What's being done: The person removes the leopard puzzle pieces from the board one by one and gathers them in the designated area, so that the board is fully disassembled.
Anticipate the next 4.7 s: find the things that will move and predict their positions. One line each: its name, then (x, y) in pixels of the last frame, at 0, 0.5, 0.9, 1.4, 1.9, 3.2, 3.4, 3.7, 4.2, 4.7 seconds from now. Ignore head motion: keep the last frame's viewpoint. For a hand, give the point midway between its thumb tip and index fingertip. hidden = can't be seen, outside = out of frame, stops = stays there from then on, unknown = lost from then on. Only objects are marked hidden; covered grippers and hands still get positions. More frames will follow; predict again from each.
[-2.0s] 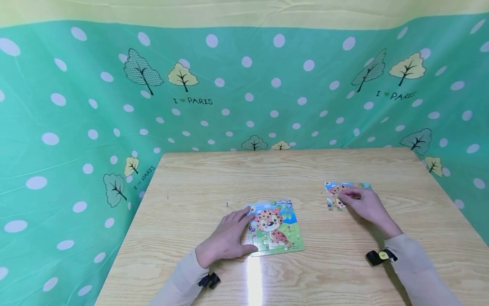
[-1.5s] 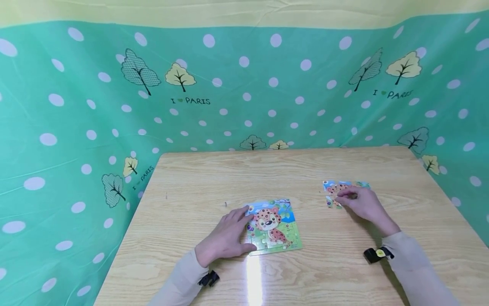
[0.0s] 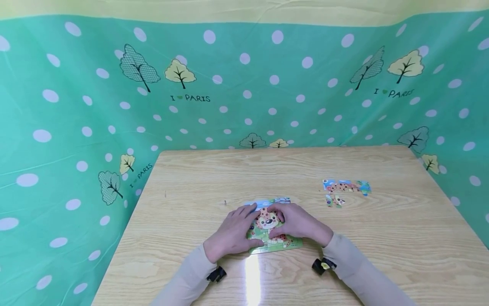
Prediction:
leopard face puzzle piece: (272, 222) (272, 221) (272, 221) (272, 220) (273, 220) (309, 214) (316, 211) (326, 209) (345, 204) (355, 203)
right hand: (265, 224) (265, 225) (266, 223) (269, 216) (269, 214) (303, 202) (311, 199) (321, 196) (340, 191) (353, 189)

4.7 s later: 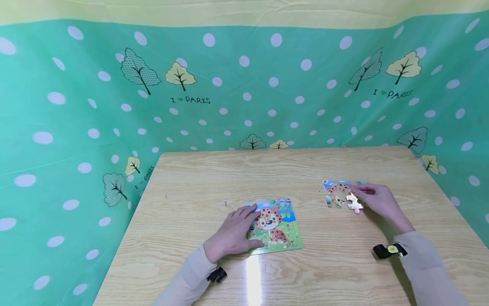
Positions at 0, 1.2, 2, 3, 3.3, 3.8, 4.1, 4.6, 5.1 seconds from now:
right hand: (353, 190) (332, 195) (292, 214) (275, 228) (275, 228) (276, 226) (277, 223) (279, 218) (283, 214)

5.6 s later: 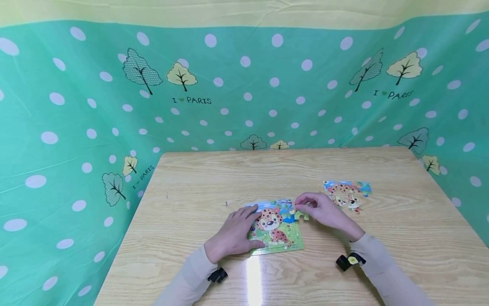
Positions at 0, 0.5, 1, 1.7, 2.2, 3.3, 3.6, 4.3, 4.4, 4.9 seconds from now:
blue and green edge puzzle piece: (301, 215) (312, 212) (324, 209) (357, 202) (369, 202) stops
right hand: (293, 208) (307, 205) (320, 201) (356, 192) (366, 194) (326, 202) (301, 214) (261, 239) (259, 243) (259, 245)

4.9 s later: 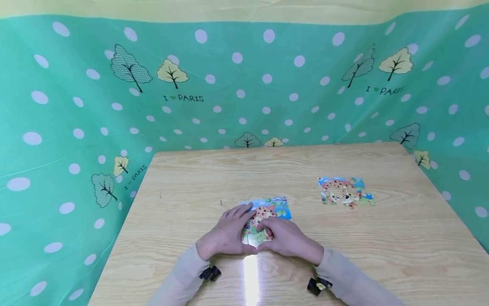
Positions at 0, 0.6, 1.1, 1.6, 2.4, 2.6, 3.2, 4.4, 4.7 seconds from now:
green corner puzzle piece: (254, 239) (254, 238) (254, 238) (255, 237) (256, 235) (262, 230) (281, 221) (334, 216) (333, 217)
right hand: (255, 243) (255, 243) (254, 243) (253, 239) (255, 231) (261, 223) (283, 217) (334, 213) (326, 207)

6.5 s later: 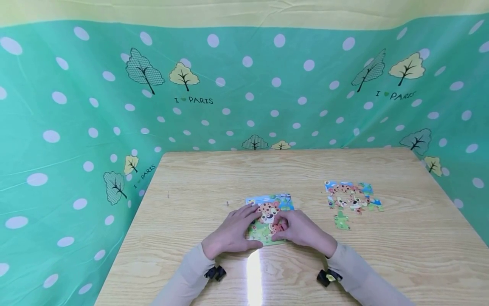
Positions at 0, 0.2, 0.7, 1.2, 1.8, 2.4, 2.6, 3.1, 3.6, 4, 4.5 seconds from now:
leopard body puzzle piece: (276, 231) (276, 231) (276, 230) (276, 229) (275, 227) (274, 225) (278, 224) (292, 218) (303, 217) (315, 214) (328, 214)
right hand: (271, 235) (271, 235) (271, 234) (271, 231) (273, 227) (275, 224) (277, 221) (293, 216) (303, 212) (314, 208) (328, 207)

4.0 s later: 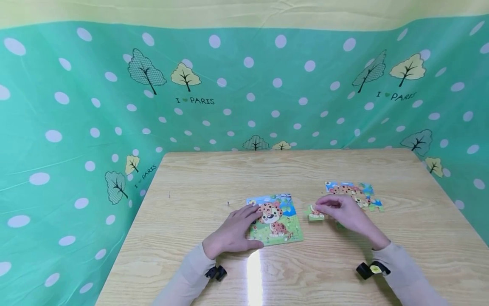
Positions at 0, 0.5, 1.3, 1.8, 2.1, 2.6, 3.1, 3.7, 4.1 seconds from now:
leopard body puzzle piece: (316, 214) (329, 214) (360, 219) stops
right hand: (315, 208) (329, 207) (357, 212) (361, 213) (355, 211) (318, 216) (287, 226) (284, 229) (283, 229)

